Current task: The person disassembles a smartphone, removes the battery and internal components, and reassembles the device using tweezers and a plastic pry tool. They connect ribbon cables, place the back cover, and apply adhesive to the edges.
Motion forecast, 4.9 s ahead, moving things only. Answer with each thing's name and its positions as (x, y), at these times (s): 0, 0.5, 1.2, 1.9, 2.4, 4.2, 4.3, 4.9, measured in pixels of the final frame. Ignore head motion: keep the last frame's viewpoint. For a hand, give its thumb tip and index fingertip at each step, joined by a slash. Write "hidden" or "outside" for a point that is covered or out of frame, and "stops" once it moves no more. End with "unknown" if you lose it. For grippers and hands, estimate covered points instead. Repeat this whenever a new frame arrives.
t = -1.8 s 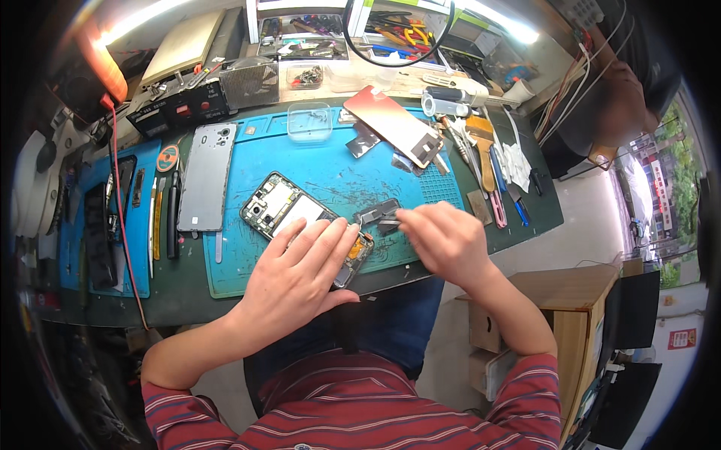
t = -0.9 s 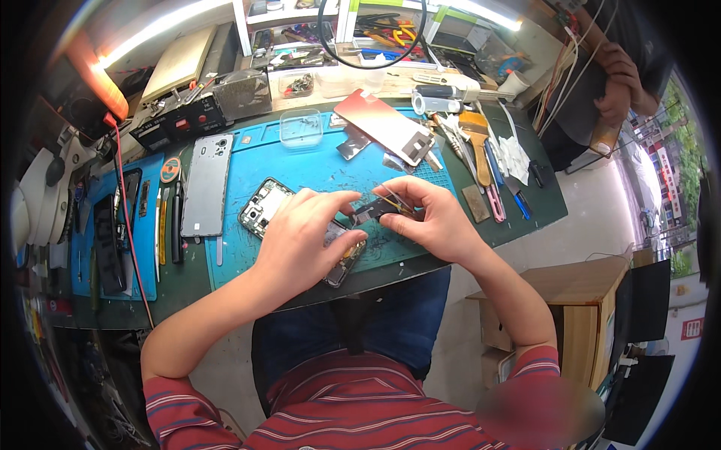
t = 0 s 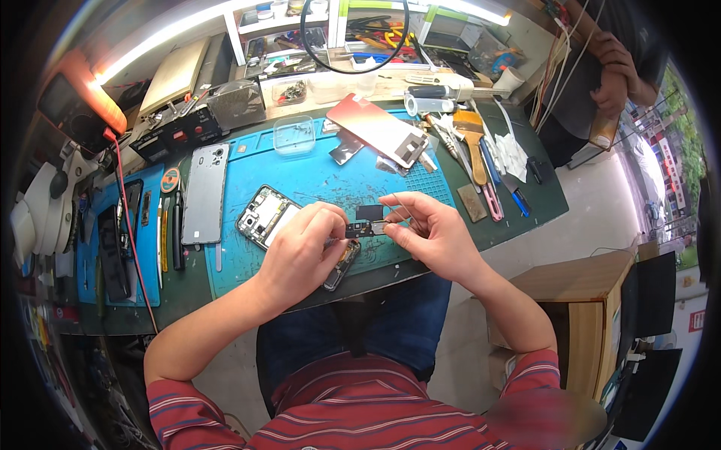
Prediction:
opened smartphone chassis: (291, 233) (291, 233) (291, 233) (294, 236) (297, 224) (292, 218) (292, 218) hidden
small black speaker module: (366, 224) (370, 225) (374, 223) (376, 226) (355, 225) (332, 197) (332, 197) hidden
metal tweezers: (403, 213) (401, 219) (386, 201) (347, 214) (352, 216) (477, 239) (477, 239) hidden
wooden desk drawer: hidden hidden hidden hidden (581, 441) (581, 441) (581, 441) (560, 441)
left hand: (340, 241)/(336, 234) (339, 237)/(343, 213) (251, 248)/(244, 198) (267, 261)/(282, 179) (261, 239)/(242, 157) (230, 233)/(238, 221) (226, 230)/(233, 217) (387, 277)/(376, 242)
right hand: (387, 228)/(381, 201) (392, 229)/(394, 220) (383, 219)/(390, 207) (356, 242)/(360, 225) (338, 228)/(345, 217) (476, 260)/(483, 244) (520, 286)/(525, 274) (546, 410)/(550, 410)

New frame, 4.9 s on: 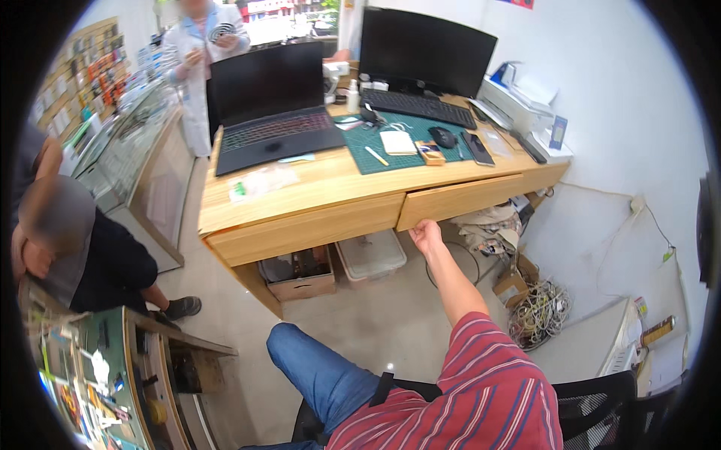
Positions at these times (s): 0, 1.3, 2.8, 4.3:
wooden desk drawer: (462, 200) (468, 223) stops
left hand: outside (192, 405)/(195, 400) (185, 373)/(188, 376) outside
right hand: (416, 223)/(418, 217) (464, 226)/(465, 218) (419, 221)/(416, 212) (220, 146)/(222, 138)

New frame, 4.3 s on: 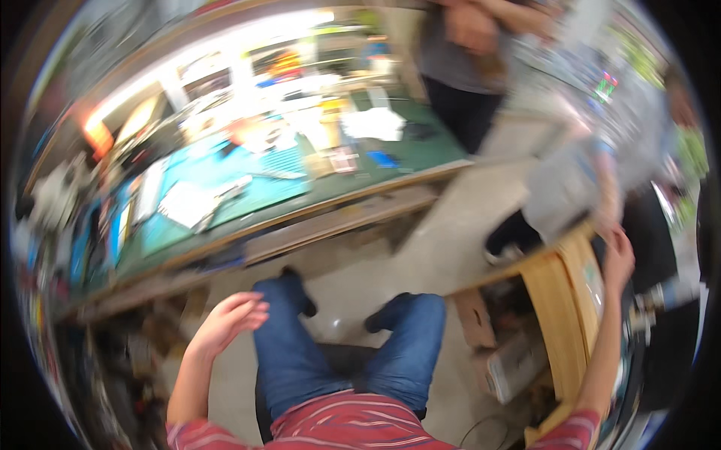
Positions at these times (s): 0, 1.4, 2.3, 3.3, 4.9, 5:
opened smartphone chassis: (191, 205) (191, 205) (191, 205) (200, 212) (207, 217) (207, 217)
left hand: (249, 302)/(260, 297) (182, 252)/(169, 203) (125, 226)/(122, 204) (188, 257)/(175, 202) (202, 270)/(174, 219) (202, 269)/(175, 218)
right hand: (611, 233)/(613, 228) (275, 182)/(262, 172) (231, 206)/(223, 186) (249, 213)/(232, 172) (255, 169)/(244, 158) (259, 167)/(250, 158)

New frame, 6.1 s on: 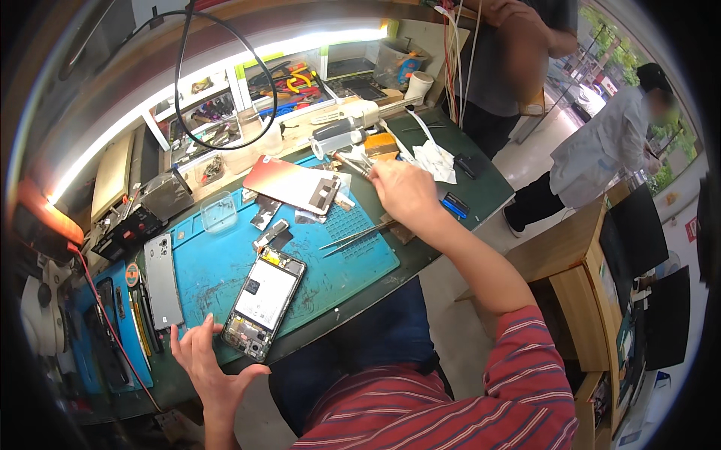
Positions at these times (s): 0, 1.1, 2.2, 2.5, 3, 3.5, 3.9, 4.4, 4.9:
opened smartphone chassis: (265, 303) (265, 303) (276, 301) (285, 292) stops
thin flat pry blade: hidden hidden (369, 196) (356, 259) (299, 332) stops
left hand: (275, 368)/(205, 316) (265, 366)/(202, 317) (286, 359)/(222, 319) (311, 348)/(238, 314) (311, 339)/(242, 313) stops
right hand: (375, 182)/(379, 181) (346, 215)/(345, 206) (380, 204)/(386, 201) (369, 260)/(359, 254) (315, 338)/(294, 331) (319, 340)/(296, 332) unknown

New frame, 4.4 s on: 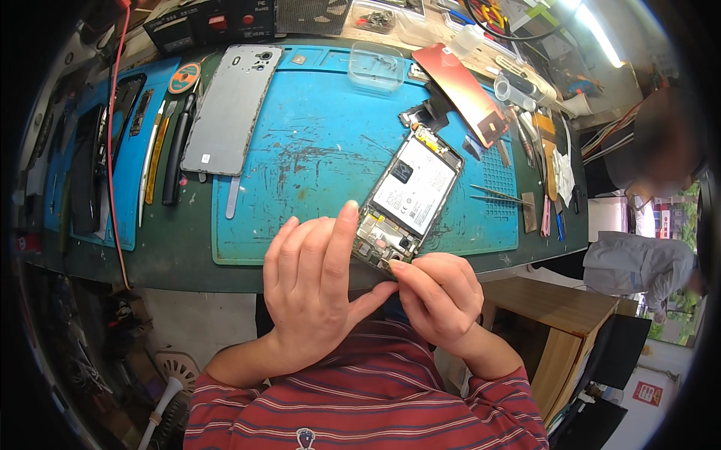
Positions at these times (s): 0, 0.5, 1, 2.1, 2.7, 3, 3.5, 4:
thin flat pry blade: (388, 263) (389, 264) (393, 262) (478, 197) (483, 184) stops
right hand: (402, 278)/(395, 262) (402, 277)/(397, 262) (403, 275)/(401, 259) (482, 209)/(487, 196) (494, 195)/(504, 177) (496, 196)/(505, 178) (494, 196)/(502, 179) (491, 198)/(499, 183)

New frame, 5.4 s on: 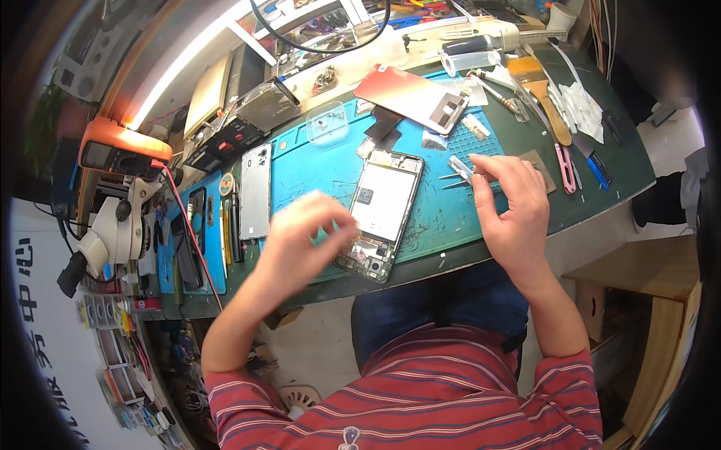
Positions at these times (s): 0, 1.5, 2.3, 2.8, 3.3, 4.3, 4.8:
opened smartphone chassis: (380, 214) (368, 226) (366, 229) (367, 229) (369, 228) (376, 224) (376, 224)
thin flat pry blade: (461, 169) (413, 210) (350, 247) (349, 247) (348, 247) (474, 195) (483, 192)
left hand: (348, 227)/(350, 219) (356, 280)/(325, 209) (362, 282)/(301, 218) (363, 283)/(298, 218) (363, 282)/(297, 217) (330, 261)/(333, 254) (332, 256)/(330, 252)
right hand: (478, 179)/(475, 162) (429, 211)/(421, 203) (373, 241)/(347, 240) (375, 240)/(347, 240) (374, 241)/(346, 240) (482, 201)/(480, 191) (493, 201)/(492, 190)

